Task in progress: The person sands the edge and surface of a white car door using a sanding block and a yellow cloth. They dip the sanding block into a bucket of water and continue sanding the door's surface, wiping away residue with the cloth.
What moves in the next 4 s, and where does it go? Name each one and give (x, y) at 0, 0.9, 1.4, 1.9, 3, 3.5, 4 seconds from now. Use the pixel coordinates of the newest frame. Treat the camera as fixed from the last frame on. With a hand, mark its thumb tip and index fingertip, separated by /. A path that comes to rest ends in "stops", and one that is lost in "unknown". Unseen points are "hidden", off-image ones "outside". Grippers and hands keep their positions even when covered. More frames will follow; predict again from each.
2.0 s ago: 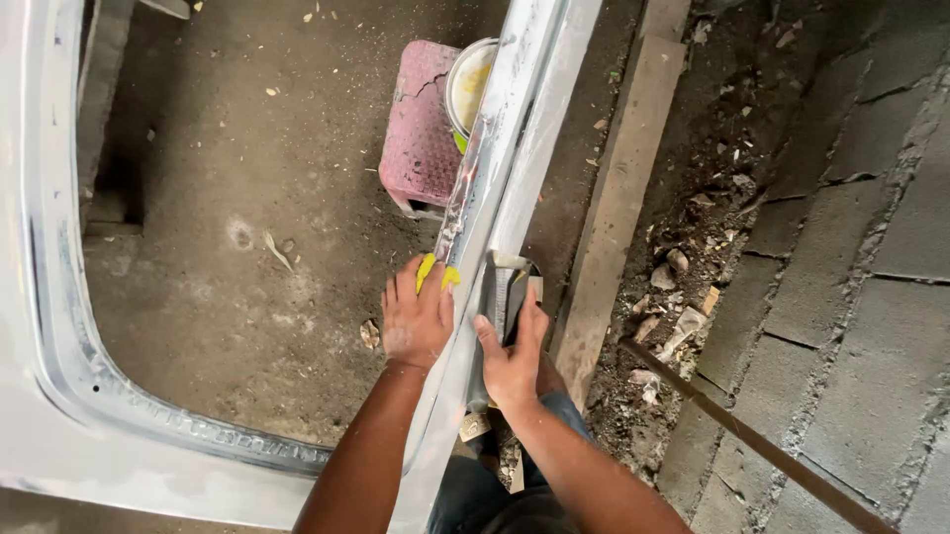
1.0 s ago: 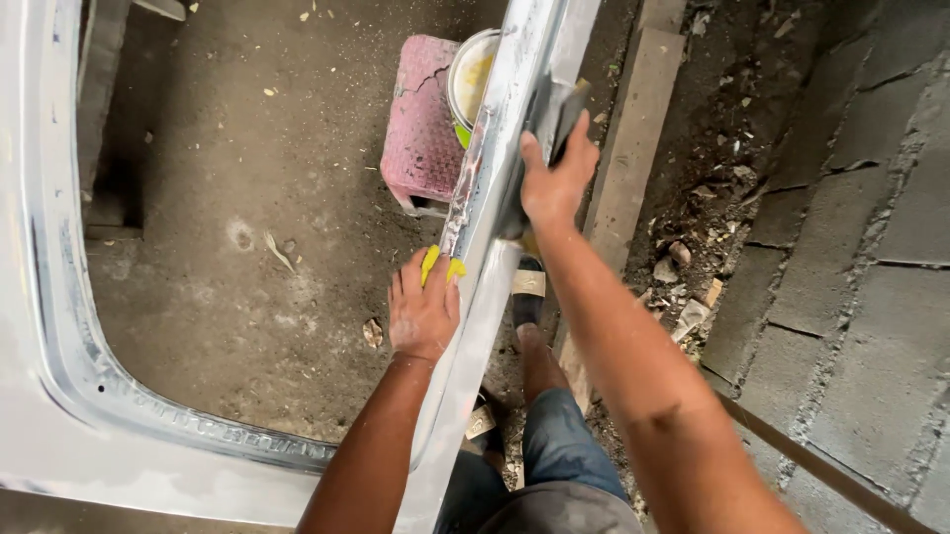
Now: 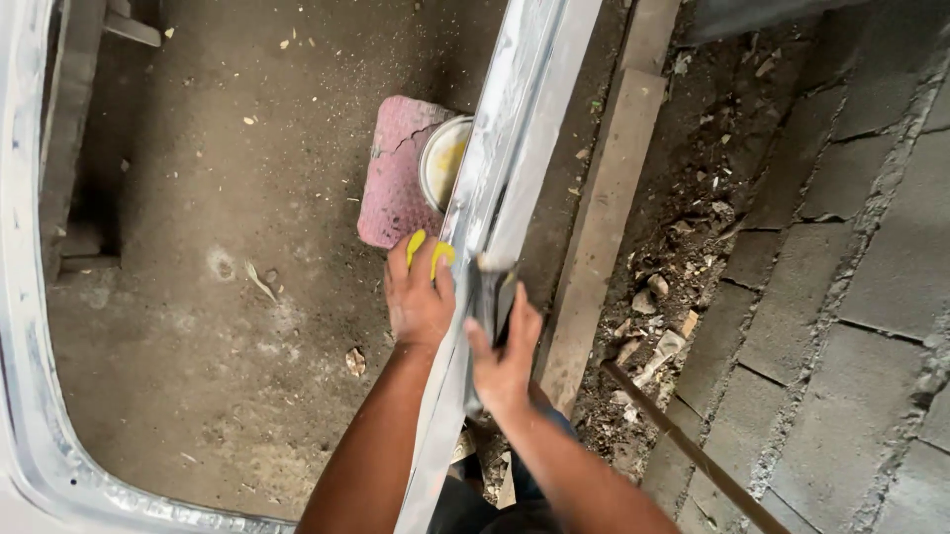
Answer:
dark sanding block wrapped in sandpaper: (491, 334) (520, 216) (519, 244) (555, 150) (591, 29) (540, 165) (577, 86)
yellow and grey cloth: (429, 255) (428, 260) (443, 216) (475, 146) (476, 142) (474, 141) (518, 28)
left hand: (444, 261)/(432, 238) (445, 265)/(430, 244) (455, 226)/(444, 201) (487, 161)/(480, 134) (490, 156)/(482, 127) (488, 156)/(479, 127) (530, 47)/(524, 18)
right hand: (472, 320)/(525, 282) (502, 198)/(564, 163) (504, 230)/(560, 191) (536, 133)/(599, 99) (575, 6)/outside (520, 153)/(578, 111) (556, 81)/(611, 39)

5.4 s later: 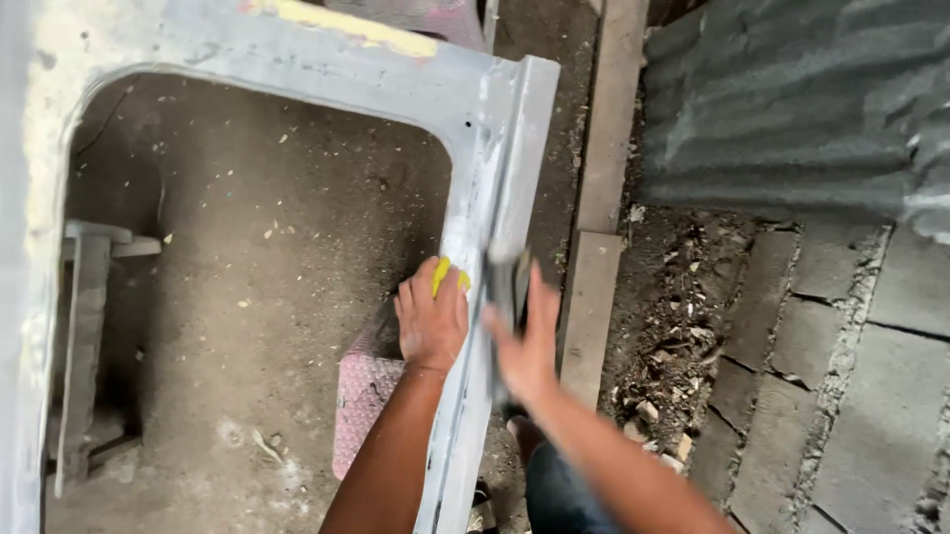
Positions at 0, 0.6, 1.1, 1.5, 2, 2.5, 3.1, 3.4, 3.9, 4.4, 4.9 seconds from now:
dark sanding block wrapped in sandpaper: (508, 326) (506, 339) (525, 253) (545, 165) (509, 354) (496, 413) (493, 415) (462, 529) outside (472, 483) outside
yellow and grey cloth: (448, 277) (449, 278) (449, 275) (450, 274) (441, 330) (436, 369) (431, 460) outside outside outside outside
left hand: (462, 291)/(455, 269) (462, 289)/(454, 266) (461, 289)/(454, 265) (462, 288)/(456, 265) (451, 351)/(443, 324) (445, 386)/(435, 362) (438, 479)/(435, 459) outside outside outside outside
right hand: (488, 310)/(537, 261) (488, 328)/(536, 280) (505, 239)/(563, 192) (523, 151)/(582, 115) (486, 336)/(540, 287) (477, 403)/(527, 353) (471, 398)/(530, 360) (444, 508)/(493, 474) outside (452, 472)/(508, 439) outside

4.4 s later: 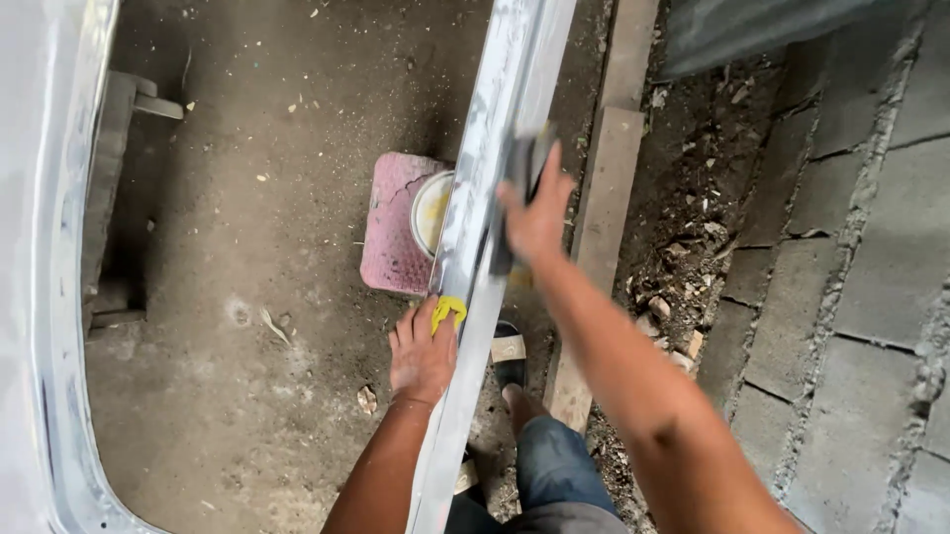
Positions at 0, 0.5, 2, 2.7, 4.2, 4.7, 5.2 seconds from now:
dark sanding block wrapped in sandpaper: (521, 200) (488, 340) (470, 377) (477, 399) outside outside outside
yellow and grey cloth: (447, 313) (425, 404) (402, 482) (399, 485) (391, 520) outside outside
left hand: (453, 335)/(452, 313) (432, 418)/(431, 399) (412, 490)/(410, 470) (408, 493)/(407, 472) (398, 531)/(397, 508) outside outside
right hand: (502, 187)/(563, 142) (472, 320)/(523, 280) (452, 368)/(507, 334) (458, 391)/(517, 353) outside outside outside

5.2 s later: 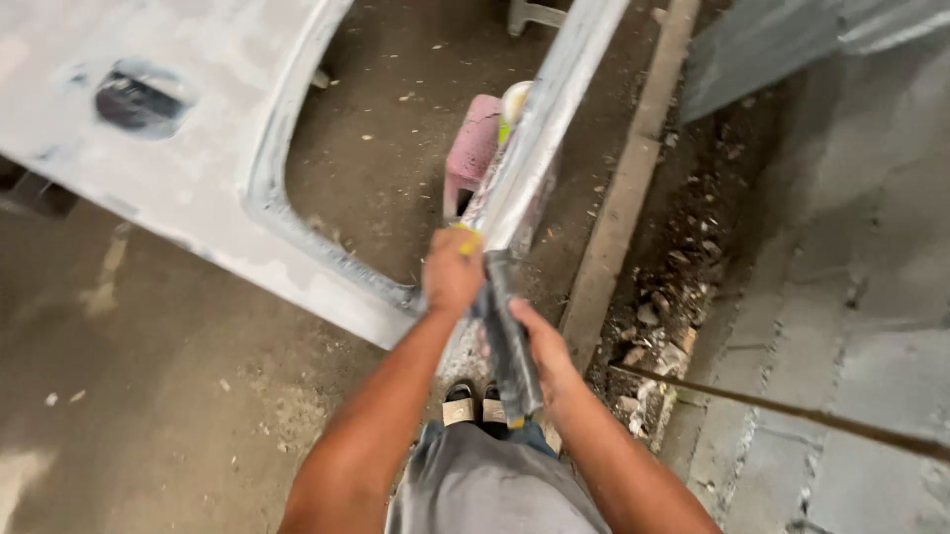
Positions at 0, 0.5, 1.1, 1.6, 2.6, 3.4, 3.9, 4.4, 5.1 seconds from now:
dark sanding block wrapped in sandpaper: (509, 335) (480, 326) (367, 311) (121, 290) outside outside outside outside outside
yellow and grey cloth: (468, 249) (435, 304) (173, 186) (84, 185) (3, 115) outside outside outside hidden
left hand: (478, 244)/(472, 237) (442, 295)/(428, 289) (283, 269)/(246, 255) (113, 307)/(146, 291) outside outside outside outside outside
right hand: (514, 300)/(485, 311) (478, 295)/(468, 314) (350, 289)/(359, 279) (108, 268)/(128, 250) (29, 144)/(20, 113) outside outside outside outside

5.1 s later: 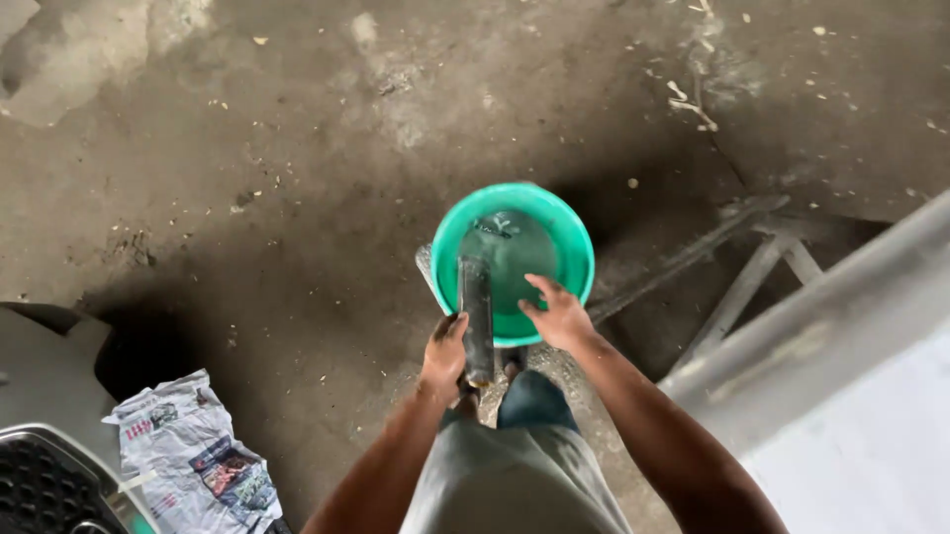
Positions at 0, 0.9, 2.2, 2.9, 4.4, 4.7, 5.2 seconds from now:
dark sanding block wrapped in sandpaper: (477, 320) (475, 293) (463, 273) (473, 311) (472, 224) (490, 267) (529, 193)
yellow and grey cloth: hidden (504, 281) (502, 278) (521, 279) (525, 216) (511, 224) (557, 231)
left hand: (461, 319)/(464, 316) (468, 297)/(471, 293) (453, 262)/(460, 264) (485, 282)/(496, 292) (493, 221)/(484, 235) (498, 254)/(491, 266) (549, 186)/(542, 206)
right hand: (521, 303)/(530, 274) (523, 301)/(516, 278) (507, 295)/(509, 290) (510, 277)/(529, 276) (482, 253)/(498, 264) (493, 231)/(508, 258) (544, 276)/(541, 281)

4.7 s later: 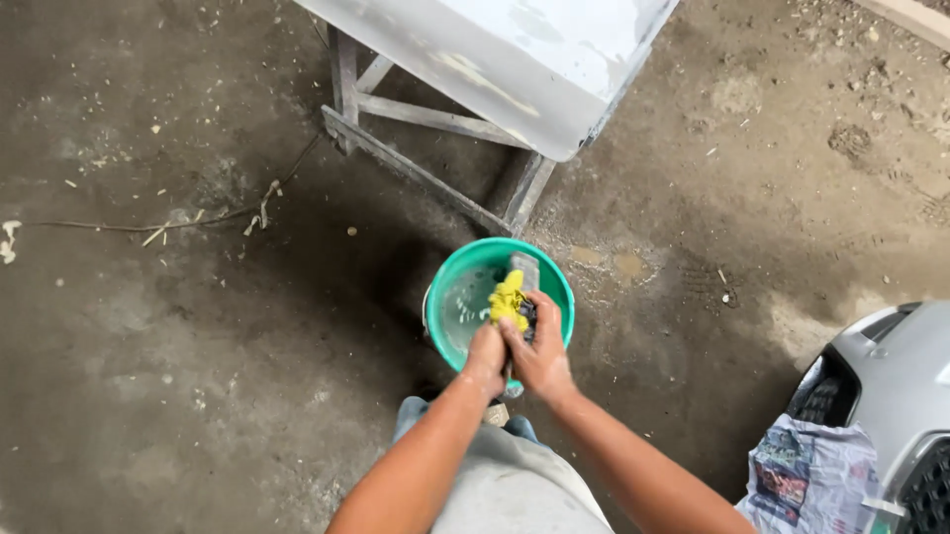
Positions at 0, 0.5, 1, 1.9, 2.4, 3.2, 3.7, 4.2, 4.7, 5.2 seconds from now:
dark sanding block wrapped in sandpaper: (520, 314) (443, 308) (373, 203) (459, 17) outside outside outside outside outside outside
yellow and grey cloth: (512, 304) (484, 280) (487, 193) (620, 96) (536, 18) outside outside outside outside outside
left hand: (506, 312)/(517, 314) (433, 292)/(446, 293) (358, 188)/(377, 196) (445, 4)/(457, 19) outside outside outside outside outside outside
right hand: (508, 320)/(524, 299) (507, 267)/(509, 268) (518, 185)/(509, 181) (595, 104)/(612, 88) outside outside outside outside outside outside

